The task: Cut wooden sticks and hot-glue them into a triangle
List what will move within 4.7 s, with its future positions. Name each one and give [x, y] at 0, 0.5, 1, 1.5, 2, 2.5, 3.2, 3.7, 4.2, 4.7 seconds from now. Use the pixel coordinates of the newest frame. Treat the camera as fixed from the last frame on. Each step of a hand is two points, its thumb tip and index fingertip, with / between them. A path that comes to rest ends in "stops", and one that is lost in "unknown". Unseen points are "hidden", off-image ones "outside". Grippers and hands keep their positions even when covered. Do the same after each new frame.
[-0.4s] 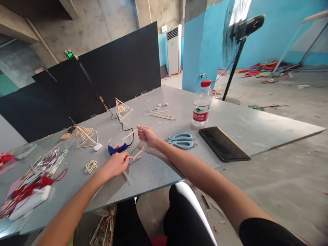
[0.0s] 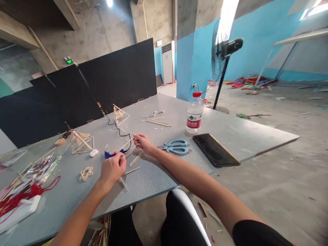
short wooden stick: [128, 142] [127, 158] hidden hidden hidden hidden hidden hidden hidden hidden
short wooden stick: [132, 170] [138, 175] [138, 174] [136, 172] [131, 157] [121, 155] [125, 157] [123, 154] [127, 152] [128, 156]
left hand: [123, 157]/[123, 159] [134, 175]/[133, 175] [129, 166]/[132, 162] [130, 176]/[130, 174] [135, 157]/[132, 161] [119, 152]/[122, 158] [125, 151]/[135, 150] [124, 150]/[134, 148] [116, 148]/[129, 148] [130, 157]/[138, 159]
right hand: [133, 134]/[132, 137] [132, 135]/[134, 140] [142, 156]/[142, 145] [198, 145]/[217, 142] [167, 143]/[166, 136] [126, 154]/[127, 153] [124, 163]/[128, 165] [124, 164]/[128, 167] [130, 155]/[128, 152] [131, 147]/[129, 144]

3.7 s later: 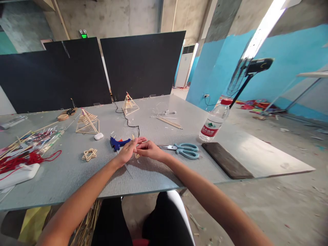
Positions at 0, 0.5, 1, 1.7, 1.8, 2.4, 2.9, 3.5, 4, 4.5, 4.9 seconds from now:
short wooden stick: [134, 142] [137, 142] [139, 145] [135, 142] [136, 142] [140, 145] [149, 158] stops
left hand: [137, 138]/[146, 139] [128, 134]/[140, 137] [143, 147]/[148, 151] [139, 142]/[144, 145] [139, 143]/[145, 146] [144, 151]/[149, 154] [151, 165]/[152, 165] stops
right hand: [134, 152]/[135, 156] [140, 144]/[137, 142] [145, 137]/[141, 134] [138, 154]/[138, 142] [138, 155]/[138, 142] [142, 142]/[140, 141] [145, 162]/[148, 165] [150, 159]/[151, 159] stops

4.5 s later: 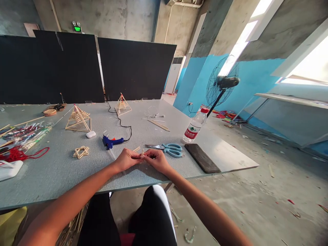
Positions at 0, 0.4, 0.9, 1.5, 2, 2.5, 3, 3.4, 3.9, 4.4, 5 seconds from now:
light blue scissors: [167, 149] [167, 149] [167, 149] [167, 149] [167, 148] [171, 143] [169, 143] [151, 149] [153, 148] [149, 146] [152, 148]
short wooden stick: [142, 156] [142, 154] [141, 155] [142, 154] [142, 157] [144, 157] [145, 158] [145, 157] [148, 166] [145, 155] [145, 157]
left hand: [145, 160]/[144, 163] [145, 161]/[145, 162] [145, 160]/[144, 160] [145, 159]/[143, 163] [144, 161]/[145, 161] [145, 163]/[146, 163] [146, 162]/[144, 167] [147, 162]/[141, 168] [148, 174]/[151, 172] [146, 161]/[147, 162] [148, 163]/[148, 163]
right hand: [142, 157]/[142, 158] [141, 156]/[143, 159] [141, 156]/[142, 158] [141, 156]/[141, 159] [176, 152]/[176, 151] [174, 145]/[173, 146] [161, 155]/[165, 155] [145, 161]/[146, 158] [148, 165]/[148, 164] [145, 157]/[148, 157] [145, 158]/[148, 159]

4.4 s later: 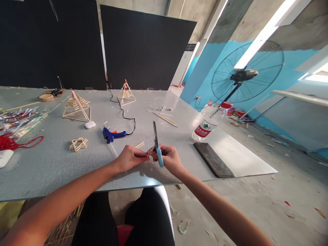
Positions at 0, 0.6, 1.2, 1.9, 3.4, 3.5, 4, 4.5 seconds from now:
light blue scissors: [157, 146] [160, 148] [161, 152] [160, 148] [165, 162] stops
short wooden stick: [149, 153] [149, 155] [150, 154] [151, 152] [157, 157] stops
right hand: [149, 156]/[152, 156] [149, 158]/[152, 158] [150, 160]/[154, 160] [150, 156]/[152, 158] [174, 165]/[171, 160] stops

